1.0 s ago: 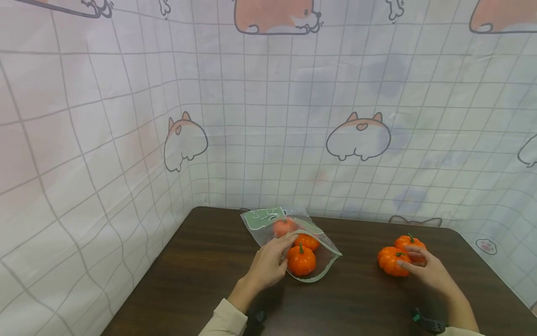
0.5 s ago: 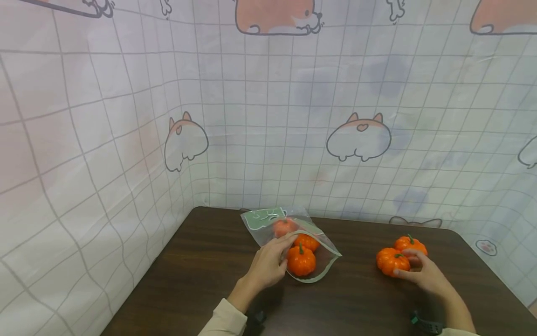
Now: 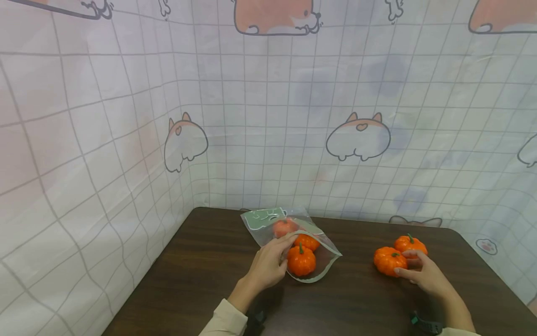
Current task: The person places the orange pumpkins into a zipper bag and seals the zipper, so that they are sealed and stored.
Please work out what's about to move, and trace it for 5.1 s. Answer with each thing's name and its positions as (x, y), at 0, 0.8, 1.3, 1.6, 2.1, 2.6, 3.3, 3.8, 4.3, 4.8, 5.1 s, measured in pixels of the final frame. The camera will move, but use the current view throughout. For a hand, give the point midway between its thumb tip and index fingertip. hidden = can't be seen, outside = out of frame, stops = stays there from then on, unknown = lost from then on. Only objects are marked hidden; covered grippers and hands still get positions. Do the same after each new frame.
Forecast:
small orange pumpkin: (390, 261) (389, 262) (388, 262) (389, 263) (385, 257) (371, 252) (346, 255) (332, 264) (327, 270) (324, 272) (322, 276)
right hand: (394, 257) (392, 257) (389, 257) (389, 257) (385, 252) (371, 245) (348, 249) (333, 258) (329, 263) (326, 263) (322, 266)

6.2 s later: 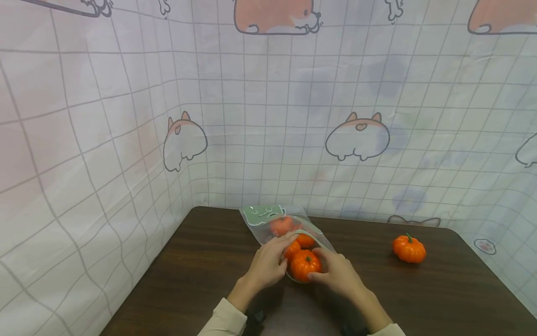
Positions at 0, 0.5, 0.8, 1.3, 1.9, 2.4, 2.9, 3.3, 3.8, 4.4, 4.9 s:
small orange pumpkin: (305, 266) (304, 267) (305, 267) (304, 266) (304, 257) (306, 249) stops
small orange pumpkin: (292, 249) (291, 249) (291, 249) (291, 248) (281, 240) stops
small orange pumpkin: (305, 238) (305, 238) (305, 238) (305, 238) (304, 236) (292, 224) stops
right hand: (307, 260) (307, 263) (310, 264) (305, 271) (301, 269) (302, 267) (306, 263) (323, 252) (367, 231) (404, 239) (411, 244)

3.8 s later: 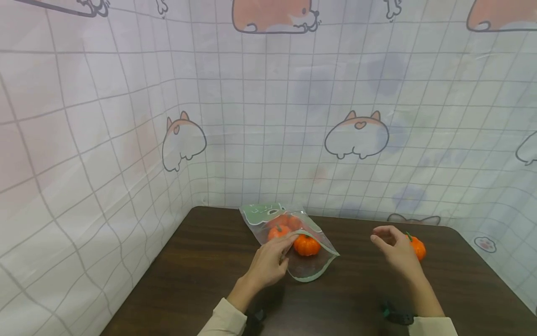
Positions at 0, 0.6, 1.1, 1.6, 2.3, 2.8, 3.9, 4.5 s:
small orange pumpkin: (414, 248) (408, 247) (408, 247) (406, 248) (392, 240) (369, 232) (338, 242) (337, 243)
right hand: (367, 230) (403, 237) (411, 242) (407, 242) (391, 236) (371, 227) (341, 239) (340, 239)

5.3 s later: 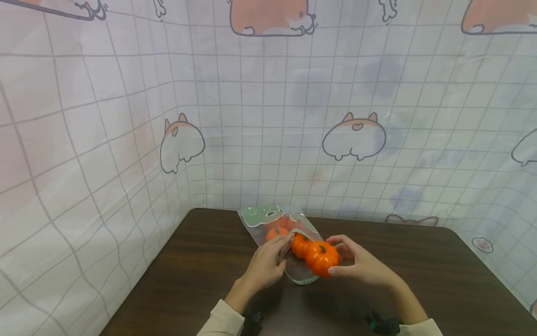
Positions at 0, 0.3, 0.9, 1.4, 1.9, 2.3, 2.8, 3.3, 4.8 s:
small orange pumpkin: (322, 259) (316, 266) (308, 273) (309, 269) (305, 272) (304, 271) (302, 269) (300, 262) (299, 256)
left hand: (288, 244) (288, 244) (289, 243) (291, 244) (290, 244) (290, 244) (290, 244) (291, 245) (293, 258)
right hand: (325, 252) (319, 258) (310, 264) (309, 261) (309, 264) (311, 267) (306, 273) (302, 270) (317, 248)

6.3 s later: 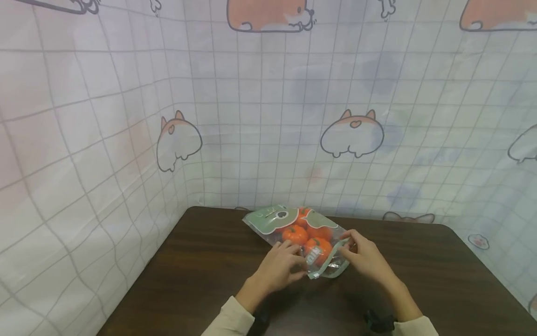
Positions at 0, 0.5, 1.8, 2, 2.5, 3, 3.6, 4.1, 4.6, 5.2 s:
left hand: (304, 269) (304, 262) (299, 256) (298, 255) (294, 252) (292, 249) (288, 245) (286, 243) (282, 240) (277, 236)
right hand: (335, 241) (313, 267) (315, 260) (316, 261) (319, 262) (323, 262) (325, 261) (326, 260) stops

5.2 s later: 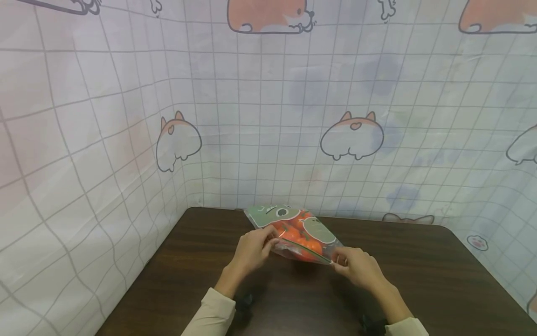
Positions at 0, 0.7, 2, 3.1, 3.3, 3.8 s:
left hand: (277, 237) (273, 234) (264, 228) (263, 229) (264, 230) (268, 245)
right hand: (329, 260) (332, 260) (337, 259) (342, 258) stops

